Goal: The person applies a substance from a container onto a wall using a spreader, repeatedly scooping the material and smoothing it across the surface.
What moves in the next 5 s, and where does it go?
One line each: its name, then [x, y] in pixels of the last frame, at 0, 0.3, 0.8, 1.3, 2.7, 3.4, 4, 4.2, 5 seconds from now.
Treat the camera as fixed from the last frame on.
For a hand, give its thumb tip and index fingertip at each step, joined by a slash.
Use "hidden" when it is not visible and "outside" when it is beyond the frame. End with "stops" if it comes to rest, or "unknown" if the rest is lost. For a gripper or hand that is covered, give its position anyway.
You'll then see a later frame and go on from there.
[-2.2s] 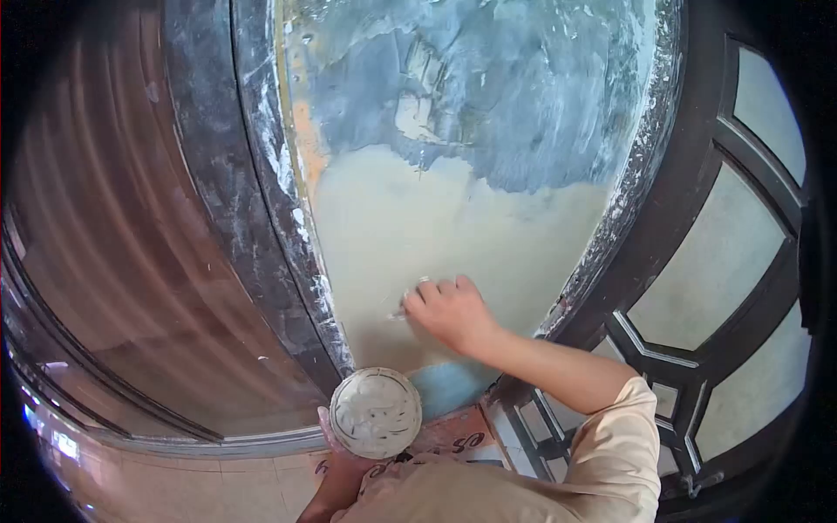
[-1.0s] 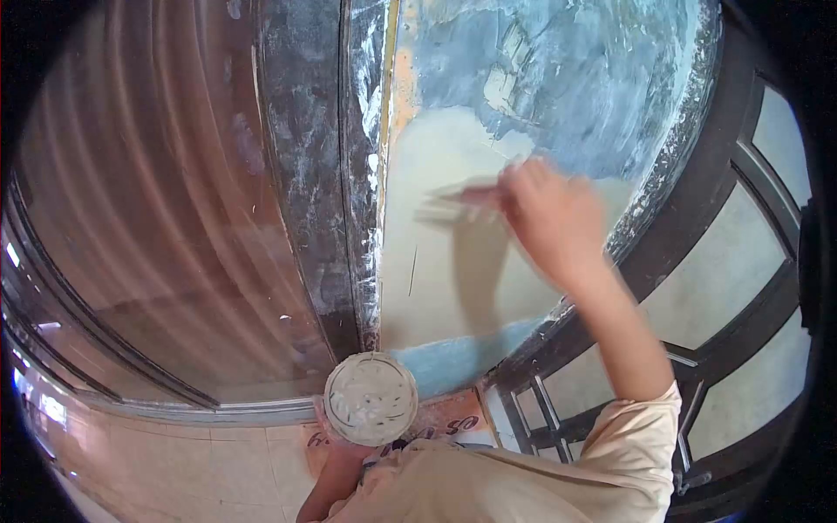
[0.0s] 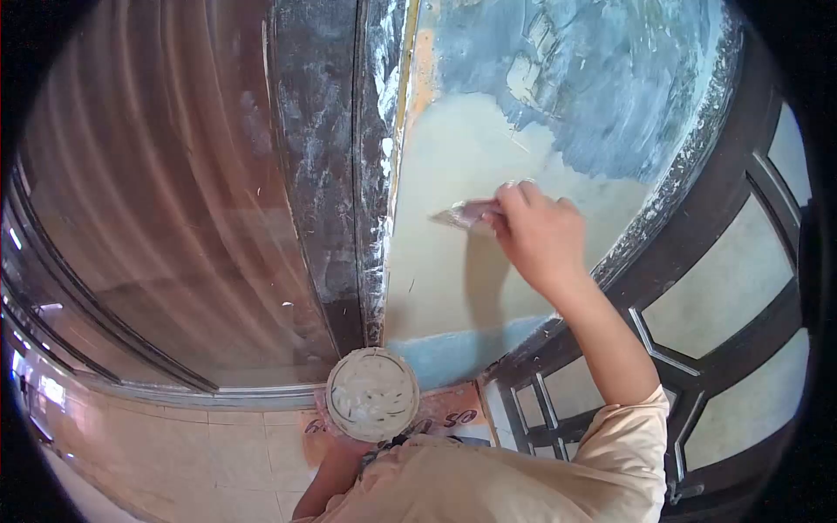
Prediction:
round tub of white putty: [373, 395] [374, 394] [370, 395] [375, 392] [364, 399] [372, 396] [378, 395] [387, 393] [427, 393]
red plastic putty spreader: [472, 212] [443, 283] [439, 275] [448, 290] [441, 294] [425, 306] [451, 295] [466, 269] [526, 296]
left hand: [312, 402]/[356, 366] [312, 395]/[350, 364] [309, 397]/[348, 368] [315, 400]/[358, 364] [305, 400]/[346, 370] [314, 395]/[356, 368] [321, 398]/[356, 372] [355, 406]/[367, 372] [370, 390]/[412, 360]
right hand: [498, 220]/[508, 206] [469, 280]/[475, 269] [459, 275]/[464, 264] [470, 292]/[476, 281] [460, 294]/[470, 293] [450, 304]/[456, 301] [465, 298]/[475, 294] [481, 275]/[492, 271] [531, 297]/[533, 297]

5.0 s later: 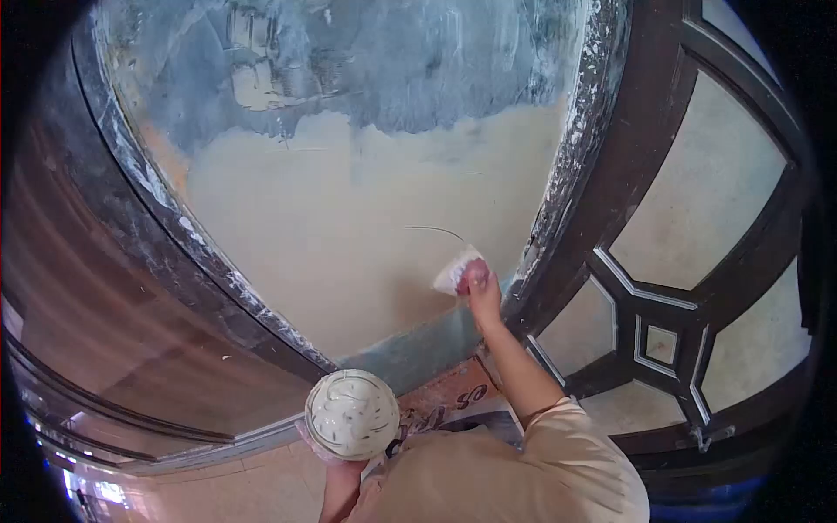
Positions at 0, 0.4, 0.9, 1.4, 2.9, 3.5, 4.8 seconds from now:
round tub of white putty: [352, 414] [392, 400] hidden hidden [365, 428] [414, 428] [443, 406]
red plastic putty spreader: [463, 273] [494, 278] [471, 289] [447, 287] [449, 239] [463, 280] [479, 319]
left hand: [295, 422]/[326, 386] [334, 415]/[368, 373] unknown
right hand: [467, 273]/[473, 271] [502, 275]/[501, 281] [481, 287]/[484, 278] [455, 281]/[456, 274] [466, 244]/[466, 237] [473, 284]/[479, 279] [485, 317]/[486, 313]

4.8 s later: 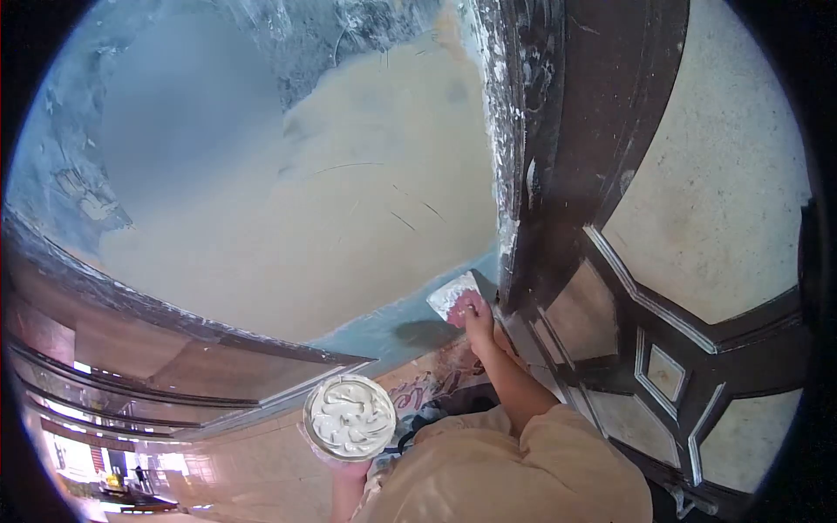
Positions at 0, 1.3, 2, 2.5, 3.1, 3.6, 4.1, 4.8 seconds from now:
round tub of white putty: [349, 417] [359, 408] hidden hidden [360, 403] stops
red plastic putty spreader: [456, 301] [465, 272] [457, 248] stops
left hand: [324, 438]/[321, 398] [310, 412]/[340, 380] unknown
right hand: [462, 299]/[468, 293] [470, 272]/[479, 265] [467, 245]/[471, 245] stops

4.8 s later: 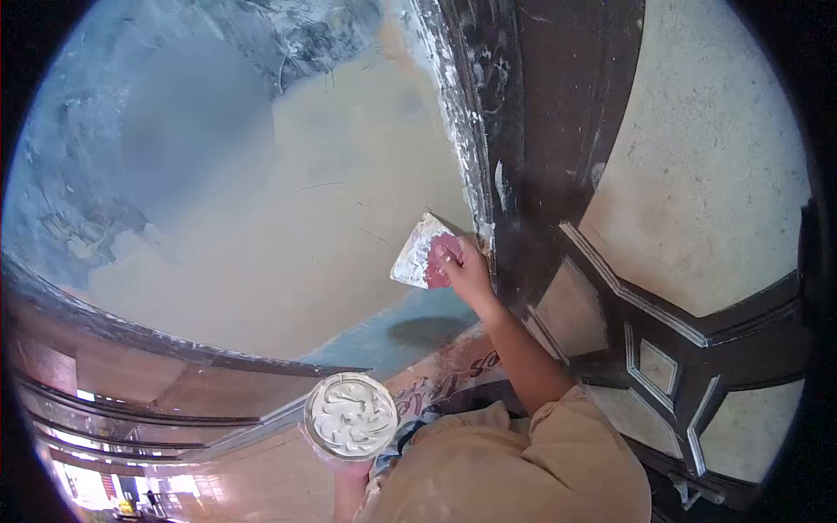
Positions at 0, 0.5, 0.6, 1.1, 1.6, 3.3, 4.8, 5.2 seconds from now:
round tub of white putty: [351, 416] [320, 398] [320, 397] [322, 406] [323, 414] [307, 404] hidden hidden
red plastic putty spreader: [429, 255] [371, 324] [370, 327] [370, 319] [431, 309] [414, 236] [445, 263] [462, 307]
left hand: [302, 425]/[324, 392] [265, 412]/[292, 369] [263, 412]/[290, 369] unknown
right hand: [438, 250]/[446, 247] [401, 331]/[385, 321] [400, 337]/[381, 327] [410, 341]/[382, 331] [442, 306]/[444, 301] [425, 230]/[426, 236] [455, 261]/[455, 259] [467, 304]/[472, 304]

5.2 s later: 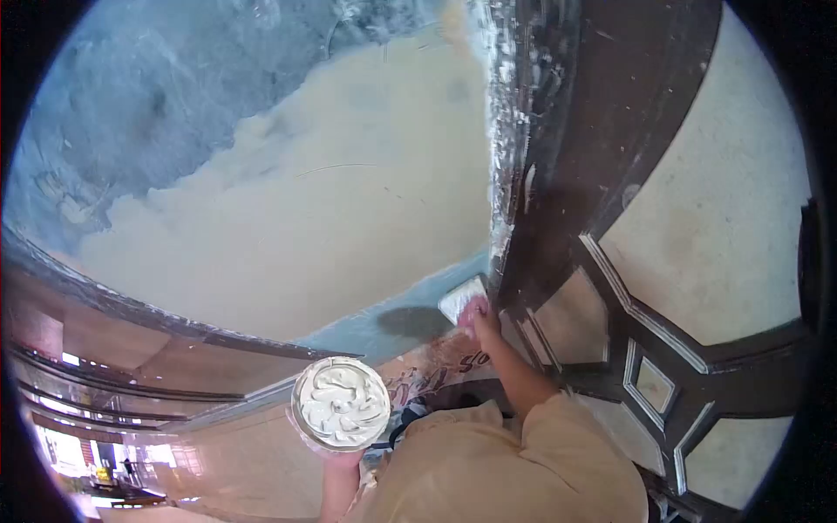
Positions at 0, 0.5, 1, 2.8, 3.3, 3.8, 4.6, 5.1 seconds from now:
red plastic putty spreader: [466, 303] [466, 294] [432, 285] [233, 306] [345, 355] [324, 362] [186, 286] [234, 358]
right hand: [472, 301]/[476, 301] [473, 295]/[479, 290] [439, 286]/[448, 279] [241, 320]/[247, 306] [350, 357]/[350, 351] [332, 364]/[334, 357] [195, 286]/[188, 279] [245, 355]/[235, 350]

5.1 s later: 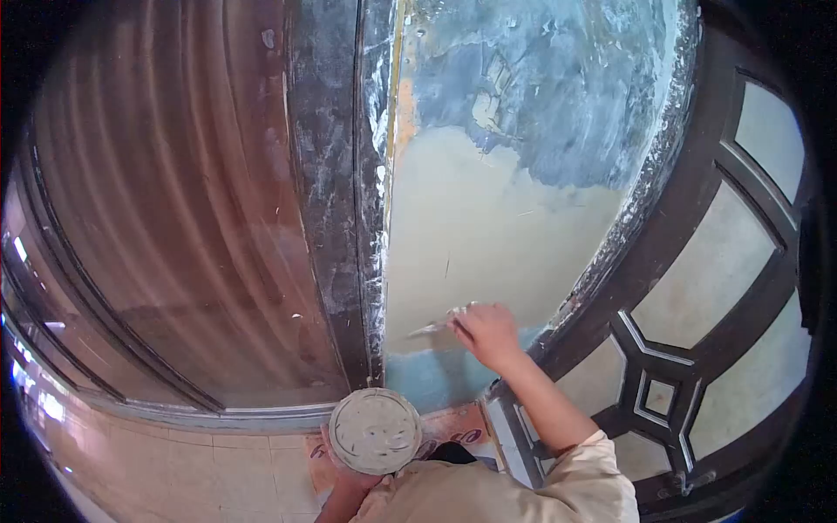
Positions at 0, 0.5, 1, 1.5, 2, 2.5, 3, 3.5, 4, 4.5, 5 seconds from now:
round tub of white putty: hidden [344, 407] [369, 391] [400, 385] [428, 379] [419, 390] [400, 396] [383, 401] [368, 401] [358, 403] [350, 407]
red plastic putty spreader: [438, 326] [423, 373] [456, 393] [498, 371] [502, 352] [497, 338] [471, 349] [467, 312] [477, 257] [498, 270] [466, 327]
right hand: [459, 323]/[456, 315] [447, 370]/[423, 358] [454, 380]/[419, 370] [496, 360]/[459, 359] [516, 342]/[507, 333] [523, 344]/[520, 335] [495, 357]/[499, 344] [483, 318]/[475, 309] [494, 265]/[494, 259] [516, 273]/[517, 269] [479, 329]/[479, 318]

